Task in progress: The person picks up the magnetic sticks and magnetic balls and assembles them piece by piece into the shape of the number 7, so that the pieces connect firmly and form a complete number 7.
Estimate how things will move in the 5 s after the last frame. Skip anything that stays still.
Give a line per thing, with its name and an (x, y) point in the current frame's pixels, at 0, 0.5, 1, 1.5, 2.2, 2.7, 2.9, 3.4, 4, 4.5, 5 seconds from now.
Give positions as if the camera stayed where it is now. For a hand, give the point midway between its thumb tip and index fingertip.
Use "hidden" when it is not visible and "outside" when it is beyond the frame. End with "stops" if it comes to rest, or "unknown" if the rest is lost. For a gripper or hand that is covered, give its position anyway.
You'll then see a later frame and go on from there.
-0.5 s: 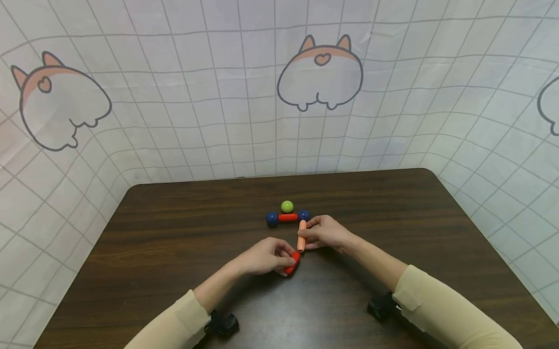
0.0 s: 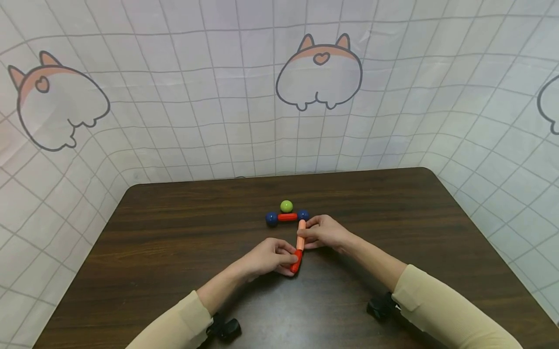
green magnetic ball: (286, 207) (286, 207) (286, 207) (286, 207) (286, 207) (287, 207) (287, 207) (285, 206) (271, 203) (261, 207) (257, 214)
left hand: (296, 254) (294, 249) (286, 229) (280, 209) (282, 203) (288, 201) (289, 202) (287, 202) (274, 200) (264, 204) (261, 209)

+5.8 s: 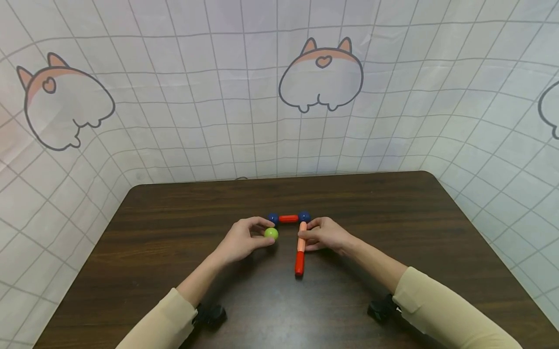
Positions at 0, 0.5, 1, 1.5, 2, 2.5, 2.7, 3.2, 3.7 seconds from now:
green magnetic ball: (272, 235) (281, 254) (286, 268) (290, 283) (296, 281) stops
left hand: (274, 231) (284, 251) (288, 264) (291, 277) stops

